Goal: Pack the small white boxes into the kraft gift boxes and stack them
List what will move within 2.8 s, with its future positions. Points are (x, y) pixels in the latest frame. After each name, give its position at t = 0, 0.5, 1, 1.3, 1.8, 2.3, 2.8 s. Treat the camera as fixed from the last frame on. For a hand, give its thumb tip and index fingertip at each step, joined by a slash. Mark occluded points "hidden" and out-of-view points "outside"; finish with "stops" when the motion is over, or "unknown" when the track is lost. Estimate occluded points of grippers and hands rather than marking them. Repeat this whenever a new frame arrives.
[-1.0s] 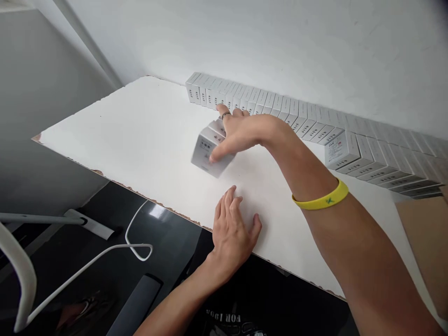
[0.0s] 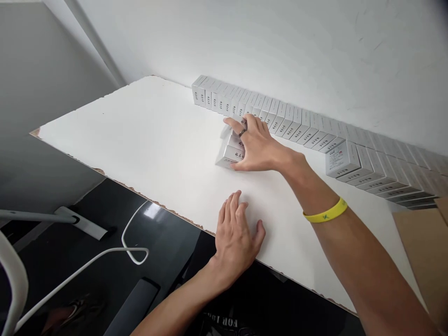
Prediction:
stack of small white boxes: (231, 147) (217, 138) (216, 139) (216, 139) (213, 138) (217, 139) (217, 139)
right hand: (235, 164)/(222, 123) (210, 168)/(206, 151) (200, 137)/(219, 119) (207, 138)/(223, 121) (195, 144)/(218, 118) (283, 135)/(296, 131) (316, 169)/(353, 161)

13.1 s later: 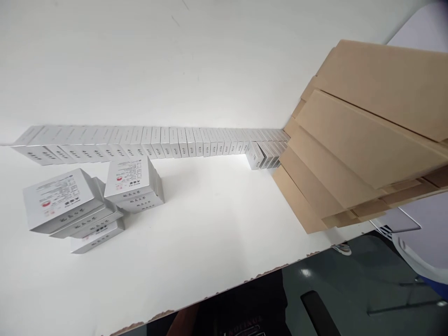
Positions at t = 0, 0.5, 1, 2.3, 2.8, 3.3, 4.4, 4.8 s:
kraft gift box: (385, 89) (315, 158) (247, 224) (233, 217) (222, 194) stops
small white box: (63, 199) (63, 199) (63, 199) (63, 199) (63, 199) (70, 202) (15, 219) (226, 192)

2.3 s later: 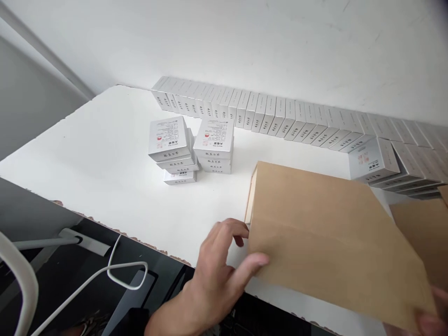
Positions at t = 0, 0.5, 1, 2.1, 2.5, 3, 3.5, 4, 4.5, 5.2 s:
kraft gift box: (333, 238) (319, 194) stops
small white box: (169, 138) (169, 138) (170, 136) (140, 135) (319, 192) (286, 207) (272, 209) (272, 209) hidden hidden
small white box: (177, 162) (177, 162) (177, 162) (177, 162) (177, 162) (177, 162) (173, 146) (162, 147) (311, 195) (293, 212)
left hand: (258, 250)/(245, 244) (194, 179)/(158, 158) (182, 159)/(156, 148) (169, 151)/(117, 139) (313, 219)/(331, 204) (322, 234)/(299, 207) (195, 170)/(159, 157) (177, 158)/(132, 150) (303, 212)/(318, 207) (287, 231)/(308, 200)

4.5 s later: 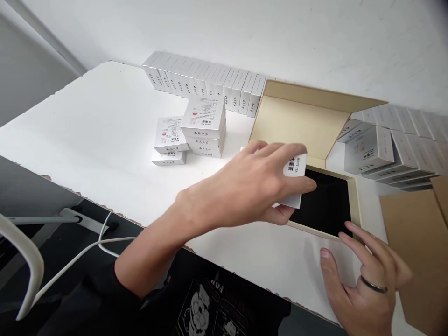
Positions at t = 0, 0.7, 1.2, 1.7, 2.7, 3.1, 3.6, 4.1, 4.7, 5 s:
small white box: (293, 177) (278, 197) (250, 179) (262, 193) stops
small white box: (171, 133) (171, 133) (171, 133) (171, 133) (173, 130) (172, 129) (157, 127) (220, 159) (312, 205) (321, 214)
left hand: (283, 195)/(300, 190) (270, 216)/(294, 186) (278, 219)/(281, 203) (186, 154)/(169, 152) (185, 140)/(169, 141) (190, 143)/(166, 134) (169, 148)/(147, 131) unknown
right hand: (321, 243)/(337, 236) (318, 245)/(336, 235) (317, 245)/(336, 235) (317, 246)/(339, 234) (313, 245)/(336, 234) (314, 245)/(335, 237) (312, 245)/(336, 235) (313, 244)/(335, 234) (316, 249)/(361, 237) (313, 248)/(384, 244)

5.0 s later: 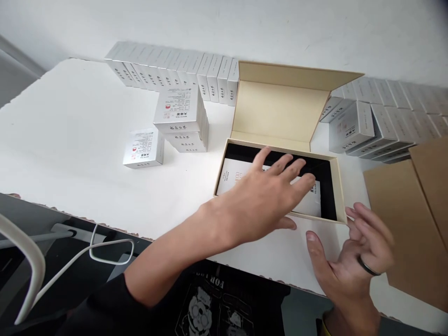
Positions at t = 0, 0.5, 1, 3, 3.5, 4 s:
small white box: (143, 147) (143, 147) (143, 147) (194, 161) (303, 182) (299, 185)
left hand: (292, 219)/(302, 179) (287, 216)/(279, 183) (165, 172)/(153, 160) (199, 195)/(184, 155) (268, 214)/(269, 172) (265, 208)/(254, 177)
right hand: (302, 232)/(364, 220) (300, 229)/(350, 215) (299, 232)/(360, 223) (311, 245)/(342, 221) (322, 244)/(356, 217) (292, 208)/(278, 178)

